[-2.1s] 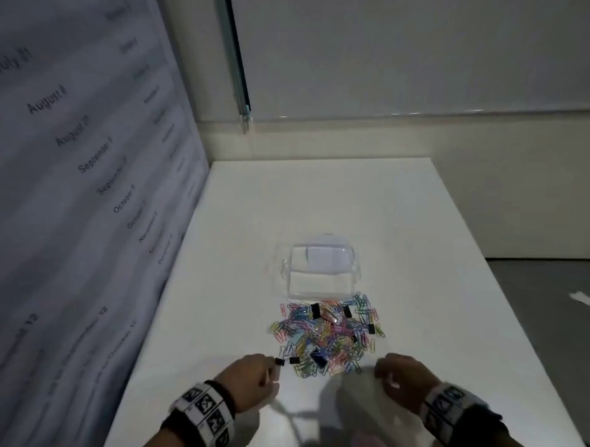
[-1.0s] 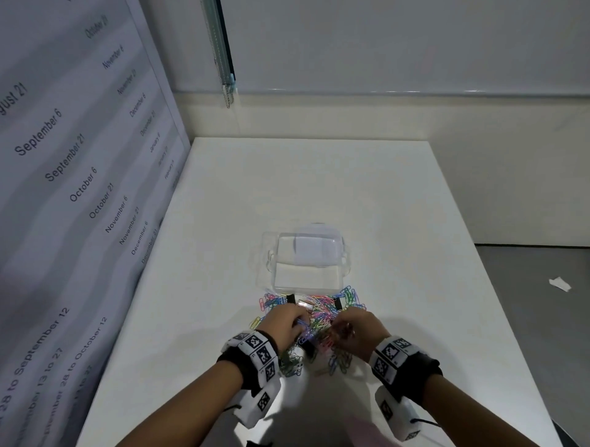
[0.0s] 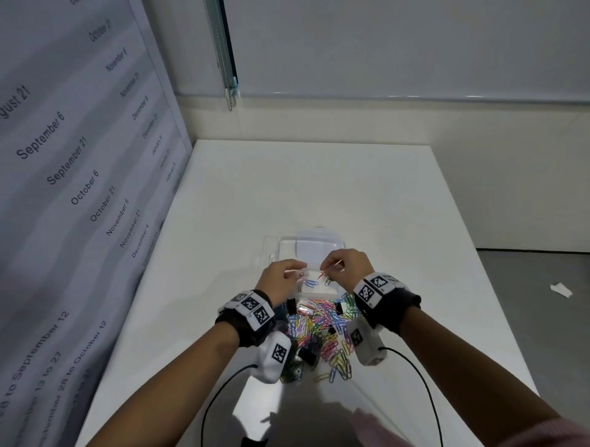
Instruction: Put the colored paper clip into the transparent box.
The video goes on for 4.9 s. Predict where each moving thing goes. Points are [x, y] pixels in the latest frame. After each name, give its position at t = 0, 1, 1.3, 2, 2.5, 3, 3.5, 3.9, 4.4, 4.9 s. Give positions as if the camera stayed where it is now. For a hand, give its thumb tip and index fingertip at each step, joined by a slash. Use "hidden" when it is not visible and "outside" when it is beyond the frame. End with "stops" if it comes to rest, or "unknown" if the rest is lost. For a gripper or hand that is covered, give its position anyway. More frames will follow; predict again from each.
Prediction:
left hand: [292, 272]/[306, 265] [284, 331]/[285, 309] [270, 320]/[276, 318] [286, 267]/[296, 267] [278, 286]/[290, 283] [290, 335]/[293, 302] [267, 319]/[280, 320] [280, 297]/[289, 292] [288, 274]/[297, 263] [302, 315]/[297, 303]
right hand: [332, 269]/[323, 271] [337, 323]/[340, 307] [354, 306]/[343, 305] [335, 275]/[332, 274] [335, 274]/[324, 277] [342, 329]/[340, 293] [353, 309]/[344, 311] [356, 298]/[343, 299] [330, 272]/[319, 273] [329, 326]/[333, 313]

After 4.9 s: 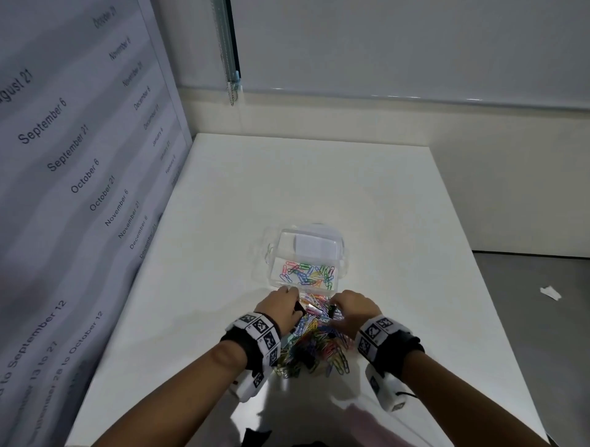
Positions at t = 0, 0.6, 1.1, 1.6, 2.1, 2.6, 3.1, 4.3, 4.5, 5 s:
large black binder clip: [299, 307] [300, 312] [281, 292] [279, 296] [273, 305] [275, 306] [278, 306] [302, 314] [316, 315] [364, 314]
small black binder clip: [332, 311] [356, 307] stops
left hand: [301, 310]/[295, 298] [305, 319]/[301, 311] [276, 289]/[278, 287] [273, 291]/[273, 291] [270, 320]/[281, 303] [273, 325]/[284, 304] [278, 325]/[286, 304] [292, 303]/[294, 308] [286, 293]/[288, 298] [292, 263]/[295, 252]
right hand: [326, 321]/[330, 309] [356, 313]/[351, 305] [334, 310]/[315, 302] [320, 319]/[320, 310] [319, 320]/[306, 306] [312, 318]/[313, 306] [325, 332]/[318, 315] [303, 317]/[298, 308] [317, 317]/[312, 311] [358, 317]/[347, 311]

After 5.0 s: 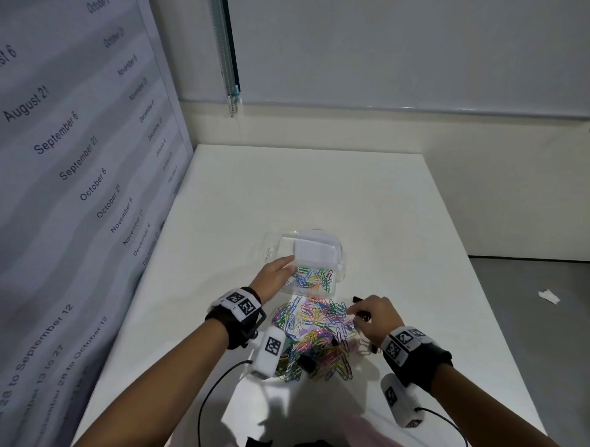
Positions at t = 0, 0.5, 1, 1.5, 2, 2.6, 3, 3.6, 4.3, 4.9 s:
left hand: [291, 267]/[294, 256] [294, 327]/[287, 301] [285, 311]/[292, 310] [280, 291]/[288, 291] [291, 270]/[300, 265] [303, 334]/[293, 301] [294, 325]/[292, 318] [285, 293]/[292, 293] [287, 275]/[293, 264] [298, 338]/[302, 314]
right hand: [357, 318]/[346, 313] [319, 328]/[315, 301] [332, 304]/[324, 307] [320, 279]/[311, 278] [331, 295]/[323, 294] [314, 333]/[318, 309] [331, 319]/[323, 319] [334, 273]/[322, 274] [330, 312]/[321, 304] [323, 335]/[319, 316]

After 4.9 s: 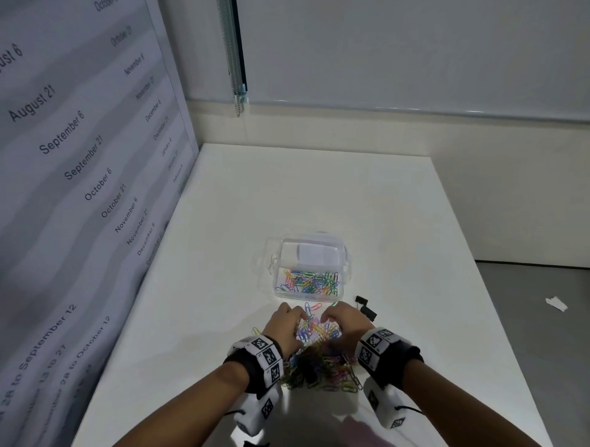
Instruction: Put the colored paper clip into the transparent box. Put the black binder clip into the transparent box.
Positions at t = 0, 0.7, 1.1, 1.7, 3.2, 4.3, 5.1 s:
small purple binder clip: hidden hidden hidden hidden hidden [272, 308] [255, 306]
left hand: [300, 343]/[305, 318] [289, 313]/[296, 311] [291, 284]/[300, 284] [289, 302]/[297, 302] [290, 326]/[299, 316] [285, 302]/[279, 306] [271, 320]/[269, 304]
right hand: [326, 340]/[323, 321] [337, 311]/[328, 313] [337, 280]/[326, 279] [333, 320]/[323, 305] [317, 333]/[321, 323] [332, 329]/[330, 328] [336, 324]/[335, 319]

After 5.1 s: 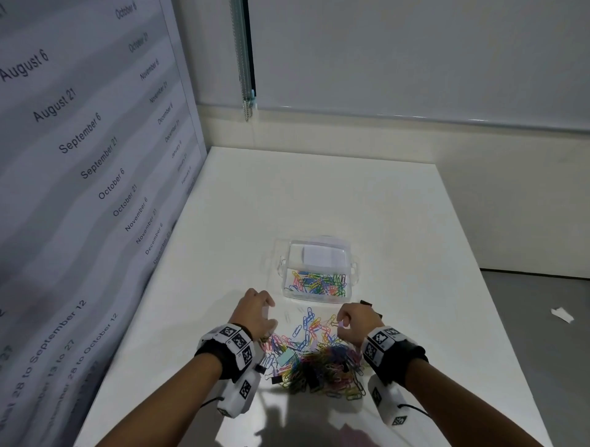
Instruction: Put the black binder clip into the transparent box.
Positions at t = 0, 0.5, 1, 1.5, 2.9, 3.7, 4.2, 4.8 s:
small purple binder clip: hidden hidden hidden hidden [318, 340] [322, 336] [355, 322] [357, 322]
left hand: [275, 321]/[273, 306] [313, 349]/[305, 308] [301, 328]/[301, 328] [291, 308]/[298, 308] [305, 340]/[299, 341] [293, 339]/[294, 318] [309, 335]/[313, 315] [296, 346]/[298, 324]
right hand: [339, 327]/[339, 322] [327, 347]/[323, 308] [338, 327]/[328, 330] [340, 279]/[331, 279] [317, 340]/[319, 334] [321, 337]/[319, 330] [351, 325]/[348, 312] [316, 348]/[311, 317]

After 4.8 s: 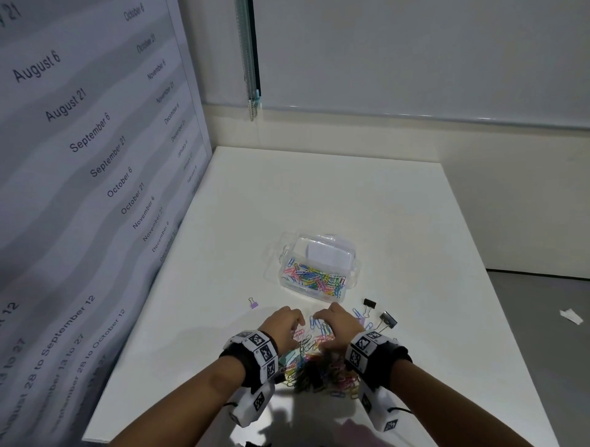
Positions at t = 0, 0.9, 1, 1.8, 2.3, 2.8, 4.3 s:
left hand: [300, 344]/[302, 321] [304, 324]/[308, 321] [306, 318]/[309, 314] [303, 278]/[314, 272] [310, 339]/[308, 315] [311, 345]/[314, 325] [294, 314]/[306, 319]
right hand: [320, 346]/[315, 315] [335, 304]/[330, 295] [342, 301]/[336, 300] [320, 349]/[321, 318] [335, 321]/[325, 323] [342, 282]/[331, 278] [331, 333]/[327, 324]

